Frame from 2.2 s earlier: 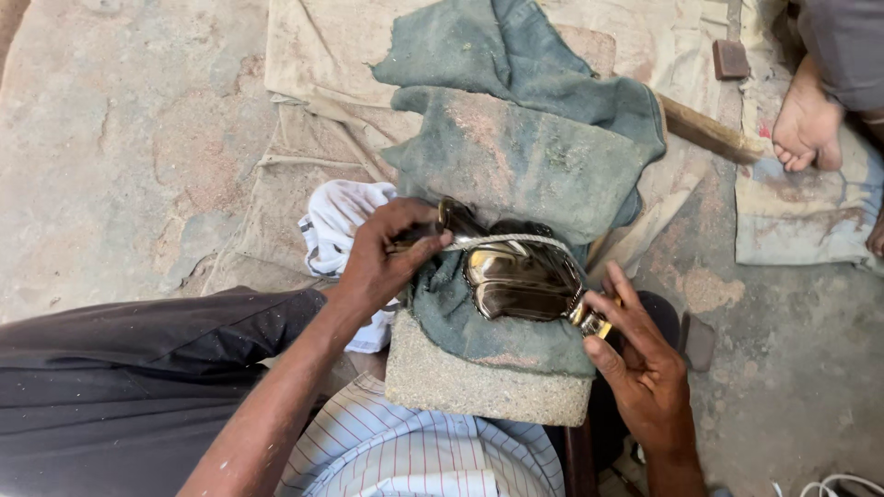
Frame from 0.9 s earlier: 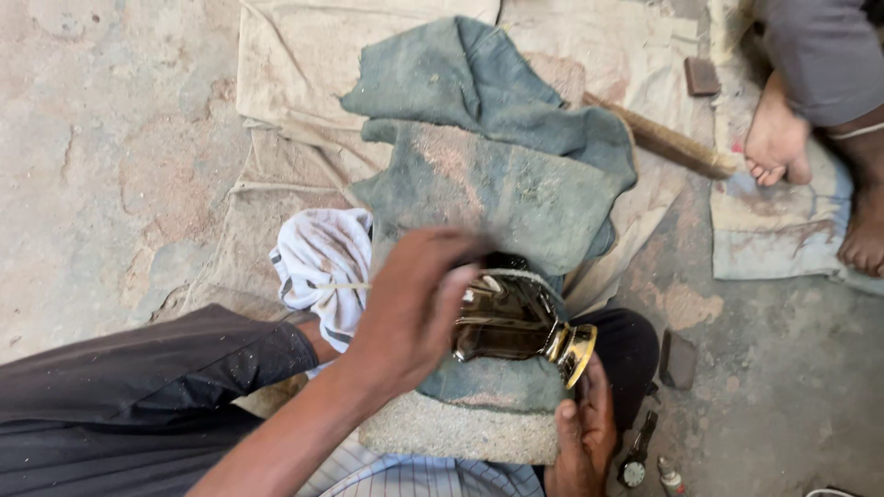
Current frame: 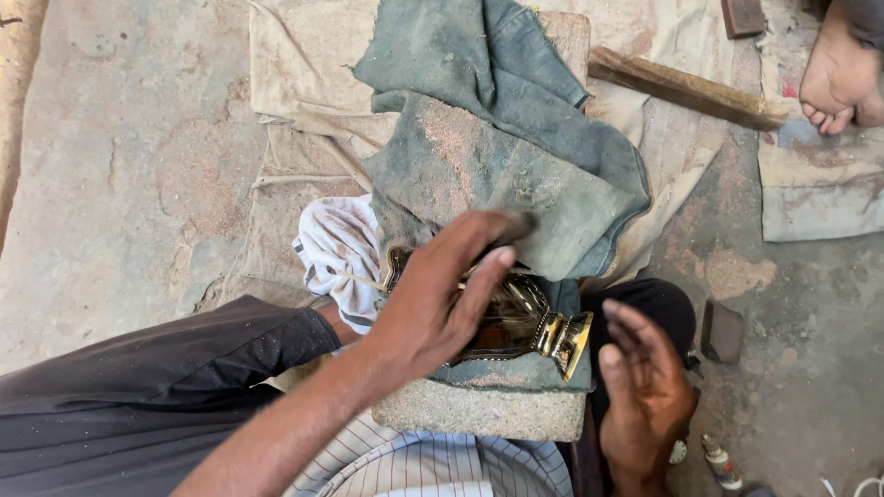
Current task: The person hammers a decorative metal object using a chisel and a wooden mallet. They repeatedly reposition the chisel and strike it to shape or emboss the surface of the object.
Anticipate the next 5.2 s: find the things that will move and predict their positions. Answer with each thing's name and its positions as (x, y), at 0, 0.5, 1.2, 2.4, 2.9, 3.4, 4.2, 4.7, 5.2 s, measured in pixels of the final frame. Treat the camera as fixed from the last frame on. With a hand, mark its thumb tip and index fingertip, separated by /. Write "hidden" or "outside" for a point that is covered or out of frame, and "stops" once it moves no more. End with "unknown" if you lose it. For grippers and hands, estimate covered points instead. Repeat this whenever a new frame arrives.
dark brass vase: (500, 318) (531, 306) (457, 294) stops
small metal chisel: (508, 232) (531, 262) hidden hidden hidden (410, 258) (476, 259) (496, 257) (539, 254)
flat wooden mallet stick: hidden hidden hidden hidden hidden (683, 315) (650, 144) (567, 128) (686, 162)
left hand: (517, 253)/(527, 241) (515, 280)/(508, 255) (491, 382)/(479, 372) (374, 314)/(361, 317) (374, 341)/(375, 340) (423, 285)/(438, 287) (504, 291)/(471, 278) (516, 291)/(493, 253) (540, 296)/(534, 257)
right hand: (607, 352)/(624, 314) (569, 257)/(573, 230) (560, 447)/(589, 382) unknown

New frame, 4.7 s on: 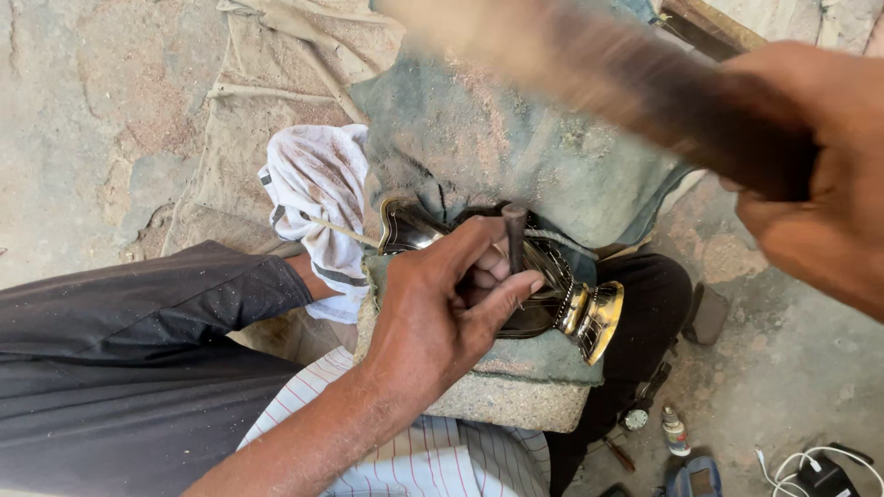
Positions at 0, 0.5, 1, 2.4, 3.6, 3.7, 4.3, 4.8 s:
small metal chisel: (515, 242) (569, 246) (606, 280) (490, 256) (529, 235) (532, 237) (477, 249) (471, 263)
flat wooden mallet stick: (622, 83) (742, 145) (726, 302) (598, 161) (705, 152) (718, 140) (588, 159) (835, 69)
left hand: (534, 287)/(512, 237) (563, 297)/(561, 248) (586, 322)/(620, 259) (517, 290)/(478, 289) (529, 285)/(528, 226) (535, 283)/(541, 215) (502, 288)/(474, 272) (503, 291)/(458, 303)
right hand: (760, 199)/(687, 144) (758, 283)/(735, 224) (733, 376)/(743, 325) (732, 180)/(666, 136) (732, 262)/(732, 181) (723, 269)/(726, 181) (676, 199)/(610, 121) (720, 150)/(730, 114)

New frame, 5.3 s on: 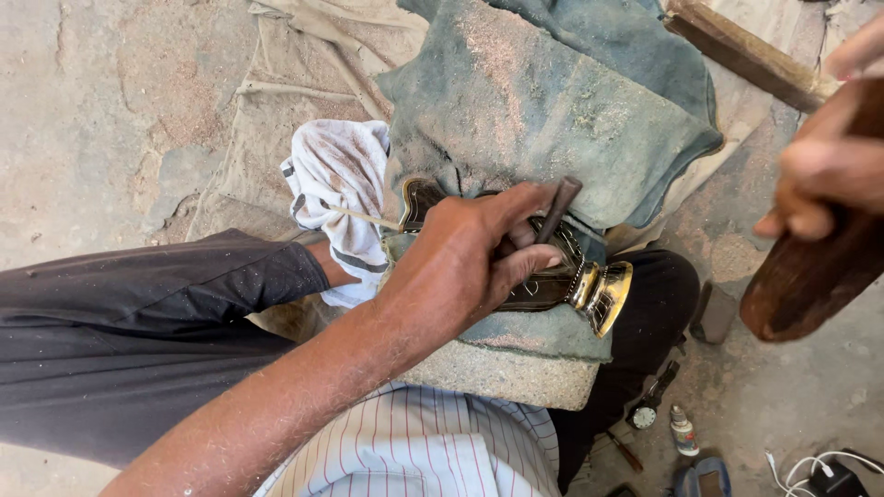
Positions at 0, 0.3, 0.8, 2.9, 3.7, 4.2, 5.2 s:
small metal chisel: (555, 213) (568, 219) (590, 243) (194, 185) (523, 222) (571, 226) (557, 228)
flat wooden mallet stick: (826, 228) (701, 205) (802, 268) hidden outside (757, 156) (833, 403)
left hand: (558, 262)/(556, 200) (567, 264)/(569, 209) (580, 286)/(597, 222) unknown
right hand: (748, 177)/(758, 139) (722, 307)/(742, 265) (721, 379)/(745, 339) unknown

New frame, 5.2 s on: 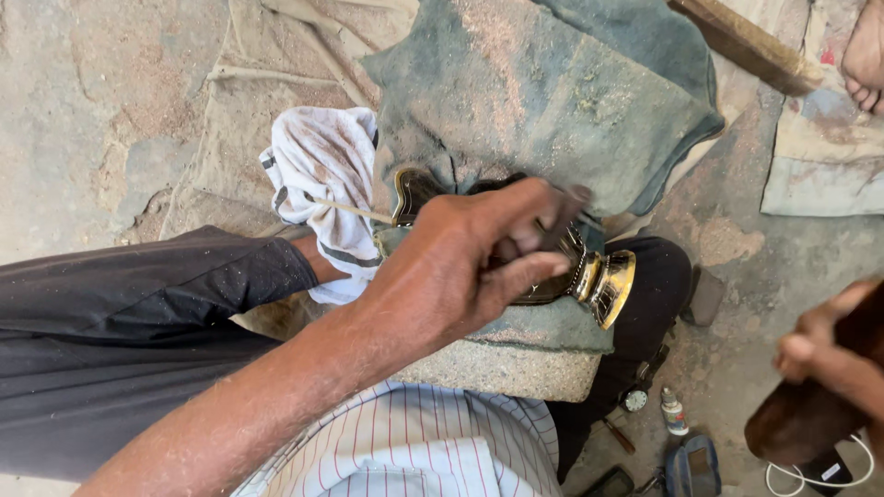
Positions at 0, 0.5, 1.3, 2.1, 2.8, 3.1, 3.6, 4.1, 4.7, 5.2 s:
small metal chisel: (564, 221) (528, 216) (494, 241) (535, 199) (568, 205) (608, 239) (588, 269) (617, 301) (626, 338) (616, 295)
flat wooden mallet stick: (829, 387) (807, 85) (653, 173) outside (748, 166) (757, 276) (688, 353) (750, 400) (749, 440) (756, 400)
left hand: (563, 267)/(558, 234) (545, 264)/(522, 215) (523, 265)/(480, 274) (546, 247)/(530, 194) (567, 249)/(557, 205) (590, 271)/(609, 207) (552, 292)/(590, 251) (575, 317)/(637, 284) (578, 317)/(583, 309) (577, 271)/(645, 274)
right hand: (768, 340)/(790, 338) (741, 223)/(772, 195) (725, 195)/(739, 149) (784, 192)/(790, 137) (788, 245)/(783, 186) (758, 353)/(802, 295) (670, 359)/(670, 336) (627, 417)/(660, 396) (629, 414)/(652, 412) (669, 388)/(689, 387)

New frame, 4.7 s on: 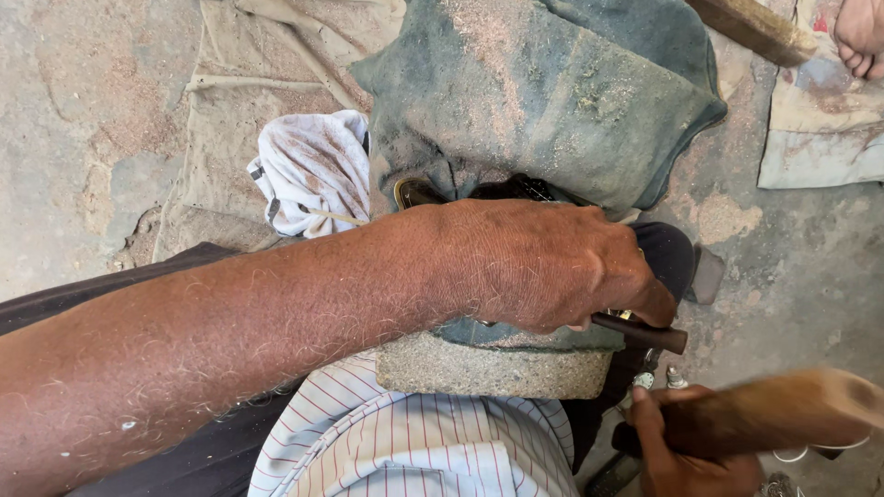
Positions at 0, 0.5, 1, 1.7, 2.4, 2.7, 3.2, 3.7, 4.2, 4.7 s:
small metal chisel: (639, 331) (632, 295) (628, 287) (624, 345) (633, 316) (629, 314) (626, 319) (598, 237) (535, 219) (528, 187)
flat wooden mallet stick: (760, 417) (766, 380) (801, 362) (698, 401) (777, 446) (758, 408) (754, 391) (803, 289) (792, 233) (805, 245)
left hand: (591, 313)/(596, 305) (592, 273)/(659, 272) (586, 273)/(651, 254) (616, 317)/(640, 342) (581, 331)/(654, 311) (580, 326)/(658, 298) (574, 317)/(634, 294) (573, 269)/(606, 215) (538, 269)/(532, 209) (533, 252)/(543, 181)
right hand: (642, 399)/(664, 396) (681, 373)/(700, 370) (705, 385)/(723, 379) (635, 398)/(656, 401) (670, 409)/(703, 407) (644, 425)/(673, 406) (653, 409)/(667, 414) (700, 323)/(724, 330) (718, 168)/(746, 142) (767, 202)/(801, 156)

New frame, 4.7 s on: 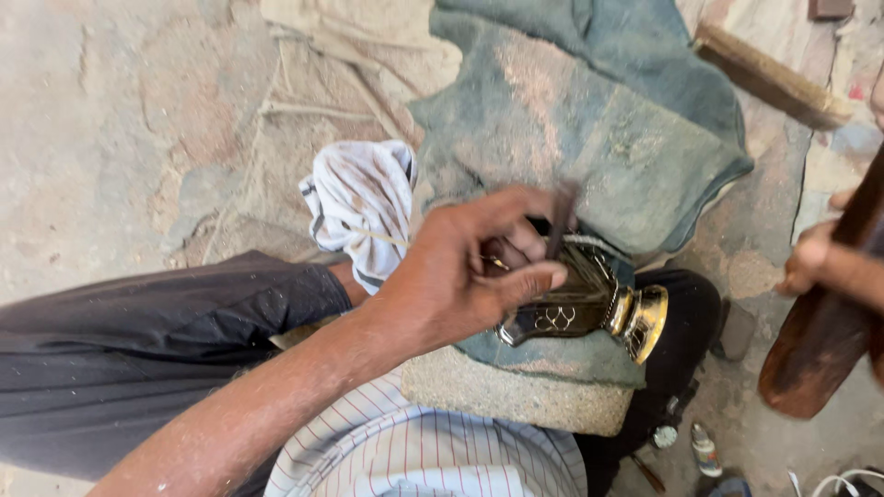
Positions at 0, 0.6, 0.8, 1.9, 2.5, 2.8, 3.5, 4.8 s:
small metal chisel: (558, 224) (631, 299) (625, 308) (597, 339) (575, 340) (570, 265) (534, 268) (697, 269)
flat wooden mallet stick: (836, 304) (794, 308) (715, 313) (751, 397) (727, 379) (869, 385) outside (871, 307)
left hand: (559, 284)/(572, 219) (598, 332)/(664, 288) (587, 329)/(644, 298) (547, 351)/(637, 323) (543, 344)/(609, 322) (550, 300)/(576, 238) (559, 310)/(525, 292) (677, 303)/(715, 249)
right hand: (796, 258)/(832, 216) (702, 386)/(729, 350) (692, 376)/(715, 341) (739, 423)/(765, 416) (742, 416)/(776, 407) (744, 400)/(787, 383) (857, 282)/outside (782, 364)/(815, 333)

